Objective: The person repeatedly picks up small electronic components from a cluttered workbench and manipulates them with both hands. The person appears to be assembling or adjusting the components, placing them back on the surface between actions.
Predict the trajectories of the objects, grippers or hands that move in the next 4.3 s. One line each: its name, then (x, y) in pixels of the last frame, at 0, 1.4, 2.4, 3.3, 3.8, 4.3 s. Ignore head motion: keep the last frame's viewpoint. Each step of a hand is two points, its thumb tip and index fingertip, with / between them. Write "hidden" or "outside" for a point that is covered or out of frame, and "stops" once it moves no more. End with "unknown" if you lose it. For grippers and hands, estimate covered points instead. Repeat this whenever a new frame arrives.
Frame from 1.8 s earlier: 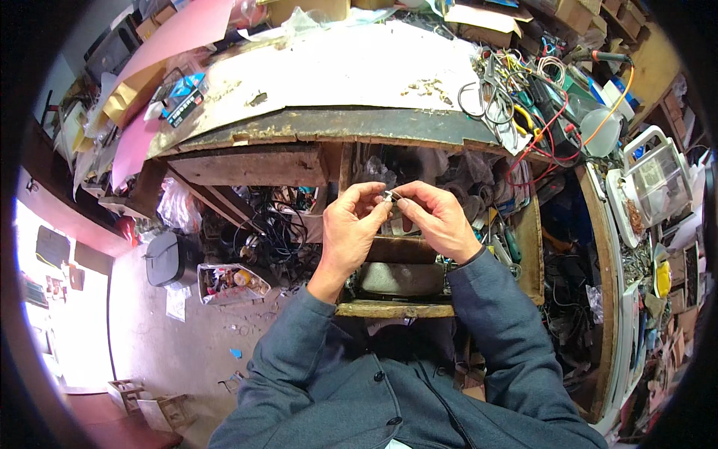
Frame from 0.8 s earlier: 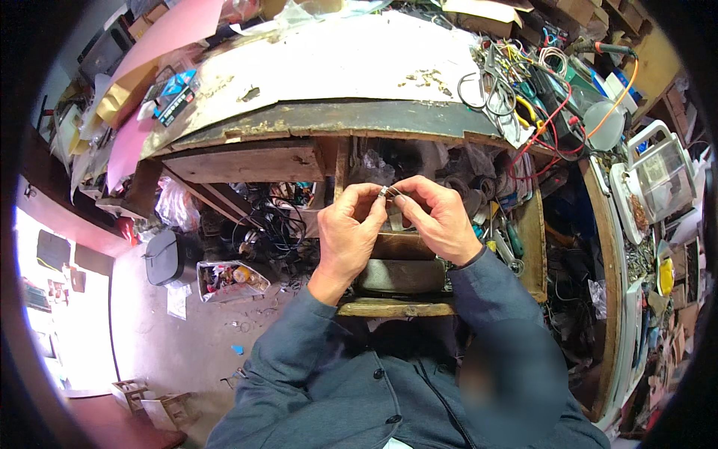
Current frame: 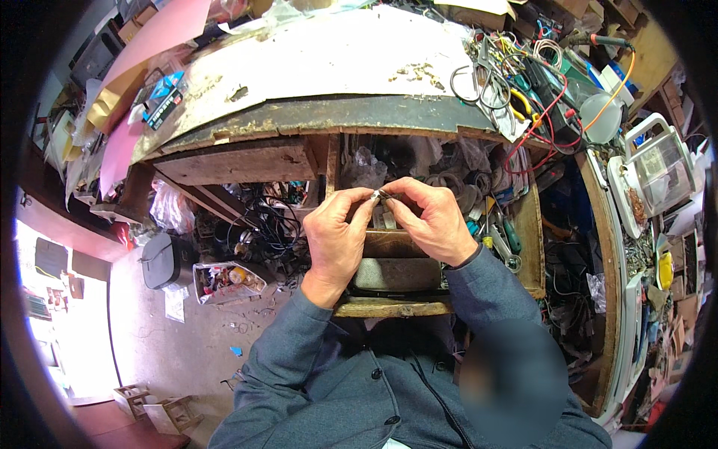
right hand: (391, 203)/(385, 194) (387, 199)/(387, 193) (389, 198)/(390, 195) (388, 207)/(389, 201) (390, 210)/(394, 209) (385, 205)/(389, 202)

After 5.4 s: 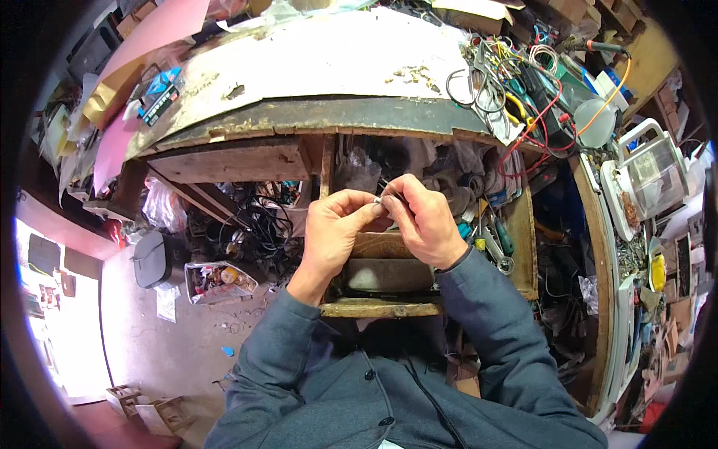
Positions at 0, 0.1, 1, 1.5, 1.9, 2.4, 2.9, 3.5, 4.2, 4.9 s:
metal tweezers: (389, 187) (390, 186) (391, 181) (387, 184) (391, 182) (429, 171) (433, 170) (405, 195) (392, 201) (380, 207)
small silver-white component: (378, 200) (377, 200) (380, 195) (377, 197) (382, 198) (407, 170) (409, 167) (387, 214) hidden hidden
left hand: (375, 203)/(378, 198) (376, 204)/(378, 199) (378, 204)/(379, 205) (376, 211)/(377, 214) (382, 209)/(384, 211) (396, 119)/(396, 114) (418, 89)/(415, 82) (368, 226)/(370, 221) (183, 264)/(179, 260) (369, 84)/(362, 82)
right hand: (387, 200)/(390, 195) (387, 198)/(391, 194) (388, 194)/(394, 190) (385, 197)/(390, 194) (387, 195)/(391, 194) (412, 170)/(417, 175) (412, 169)/(415, 174) (403, 198)/(404, 205) (391, 207)/(397, 217) (371, 216)/(378, 224)

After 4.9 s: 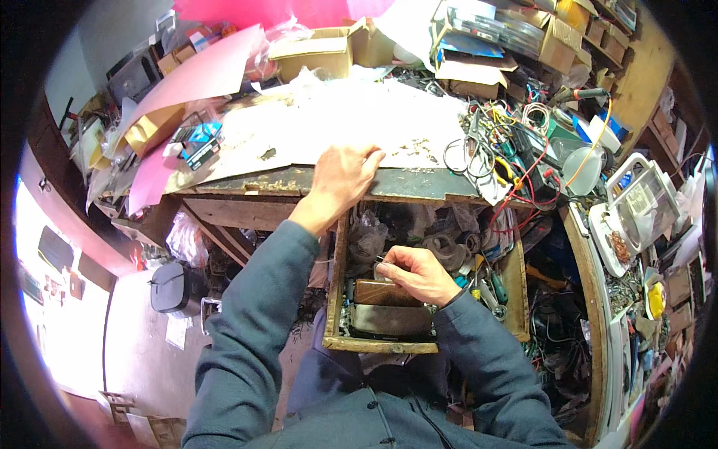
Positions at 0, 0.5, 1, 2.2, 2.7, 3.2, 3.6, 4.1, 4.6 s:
metal tweezers: (387, 260) (388, 257) (415, 236) (395, 248) (394, 250) (397, 252) (394, 247) (408, 242) (405, 245)
left hand: (381, 157)/(376, 154) (397, 149)/(392, 146) (385, 245)/(388, 239) (380, 253)/(379, 242) (377, 255)/(376, 246) (383, 258)/(383, 250) stops
right hand: (379, 268)/(385, 275) (382, 260)/(388, 270) (403, 243)/(398, 232) (396, 253)/(390, 244) (396, 255)/(391, 246) (395, 254)/(392, 246) (393, 251)/(394, 249) (398, 247)/(400, 242) (397, 250)/(401, 249)

